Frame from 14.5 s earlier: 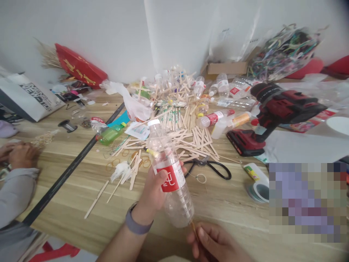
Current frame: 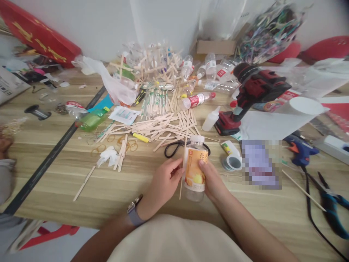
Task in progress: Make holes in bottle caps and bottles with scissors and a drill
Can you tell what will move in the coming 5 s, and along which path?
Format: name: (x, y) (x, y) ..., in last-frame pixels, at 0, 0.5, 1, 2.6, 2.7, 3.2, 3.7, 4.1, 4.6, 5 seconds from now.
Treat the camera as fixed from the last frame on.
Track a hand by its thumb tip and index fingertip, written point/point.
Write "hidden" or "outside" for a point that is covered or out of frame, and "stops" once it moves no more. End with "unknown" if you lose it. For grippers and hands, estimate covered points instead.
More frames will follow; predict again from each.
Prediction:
clear bottle with orange label: (195, 172) (196, 172) (195, 172) (171, 193) (166, 193) (167, 185) (164, 166) (145, 139) (145, 136) (145, 136)
translucent white bottle cap: (197, 140) (198, 139) (196, 140) (203, 186) (199, 187) (195, 174) (212, 161) (208, 164) (196, 161) (189, 165)
thin wooden stick: (183, 166) (185, 163) (183, 168) (151, 151) stops
left hand: (183, 168)/(188, 161) (182, 169)/(188, 158) (182, 170)/(189, 165) (166, 225)/(191, 188) (162, 224)/(190, 191) (165, 210)/(183, 171) (164, 185)/(167, 154) (155, 151)/(149, 137) (139, 151)/(133, 136) (105, 153)/(107, 151)
right hand: (197, 158)/(189, 154) (198, 159)/(192, 154) (196, 159)/(189, 154) (204, 199)/(194, 178) (202, 204)/(190, 179) (196, 191)/(189, 160) (220, 166)/(207, 151) (218, 168)/(203, 154) (193, 166)/(191, 154) (186, 169)/(184, 160)

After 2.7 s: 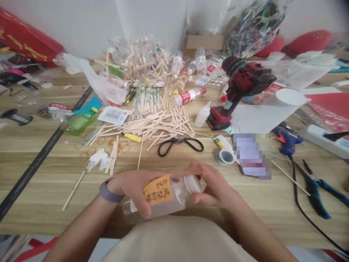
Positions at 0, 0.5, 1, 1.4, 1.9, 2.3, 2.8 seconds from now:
clear bottle with orange label: (157, 195) (159, 186) (156, 166) (135, 140) (136, 136) stops
translucent white bottle cap: (191, 186) (187, 172) (204, 157) (200, 161) (189, 158) (183, 163) (180, 163)
crumpled white tissue: (99, 159) (99, 159) (99, 159) (99, 159) (99, 159) (99, 159) (88, 156)
left hand: (154, 228)/(183, 190) (158, 212)/(176, 169) (158, 186)/(159, 153) (147, 151)/(141, 137) (131, 152)/(123, 137) (94, 157)/(97, 154) (77, 156)/(75, 159)
right hand: (194, 203)/(182, 178) (188, 190)/(180, 158) (211, 163)/(199, 148) (209, 165)/(195, 151) (186, 164)/(184, 152) (179, 167)/(177, 158) (180, 168)/(176, 159)

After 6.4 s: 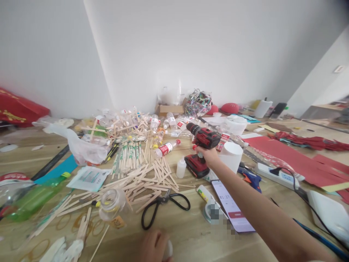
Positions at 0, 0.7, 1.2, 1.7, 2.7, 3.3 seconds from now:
translucent white bottle cap: (168, 249) (168, 249) (168, 249) (168, 249) (161, 253) (162, 251)
black-handled scissors: (165, 204) (165, 204) (168, 201) (164, 210) (171, 236) (169, 235)
right hand: (194, 140)/(194, 137) (189, 145)/(190, 143) (216, 181)/(213, 175) (173, 205)/(170, 203) (172, 241)/(175, 240) (179, 238)/(176, 244)

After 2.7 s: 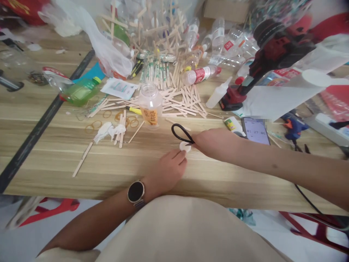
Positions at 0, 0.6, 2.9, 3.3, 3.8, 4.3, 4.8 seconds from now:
translucent white bottle cap: (185, 147) (184, 147) (183, 147) (181, 144) (177, 145) (177, 143) hidden
black-handled scissors: (192, 143) (190, 142) (190, 146) (196, 144) (202, 161) (201, 159) (204, 157)
left hand: (184, 163)/(184, 163) (183, 164)/(183, 162) (184, 168)/(182, 165) (164, 141)/(167, 145) (173, 143)/(182, 144) (173, 137)/(180, 142) (173, 132)/(181, 137)
right hand: (196, 143)/(197, 144) (203, 143)/(198, 147) (185, 147)/(189, 148) (192, 147)/(194, 151) (190, 154)/(197, 169) (188, 151)/(189, 163) (188, 147)/(186, 160)

